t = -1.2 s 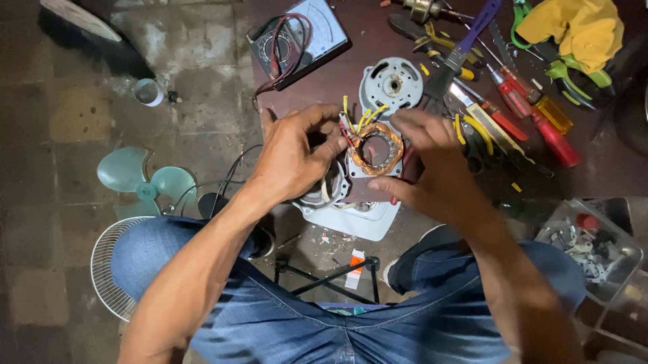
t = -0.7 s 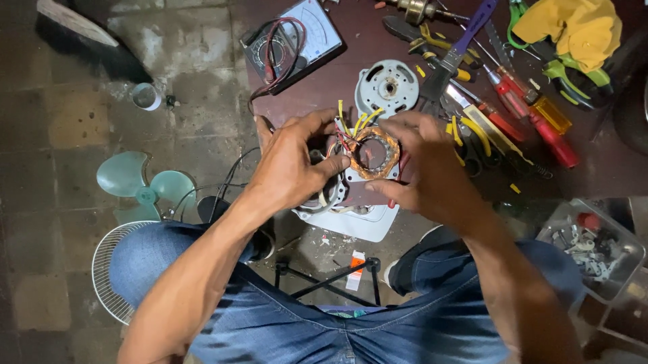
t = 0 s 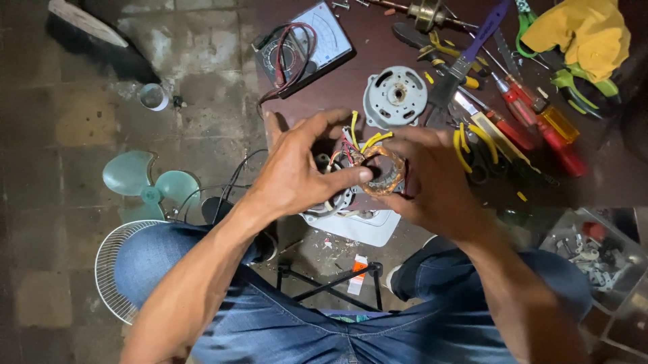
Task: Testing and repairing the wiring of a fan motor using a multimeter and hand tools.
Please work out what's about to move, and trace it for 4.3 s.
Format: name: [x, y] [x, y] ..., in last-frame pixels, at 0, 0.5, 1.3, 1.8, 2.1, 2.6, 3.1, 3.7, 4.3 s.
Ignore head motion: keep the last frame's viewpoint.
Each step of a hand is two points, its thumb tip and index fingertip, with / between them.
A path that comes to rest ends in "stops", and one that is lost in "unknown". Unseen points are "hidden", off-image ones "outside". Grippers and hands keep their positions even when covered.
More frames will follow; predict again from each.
fan motor stator with copper windings and yellow-sleeved wires: [381, 169] [376, 173] [393, 154] [392, 151] [390, 153] stops
left hand: [368, 176]/[349, 110] [372, 160]/[366, 107] [377, 174]/[378, 170] [371, 185]/[372, 196] [370, 185]/[370, 198] [366, 191]/[367, 206] [369, 199]/[375, 195] [376, 192]/[366, 173] [368, 212]/[374, 206]
right hand: [369, 197]/[387, 147] [378, 196]/[388, 151] [390, 171]/[408, 161] [403, 172]/[405, 169] [395, 181]/[398, 171] [396, 186]/[405, 182] [394, 195]/[407, 185] [386, 188]/[407, 182] [389, 187]/[402, 189]

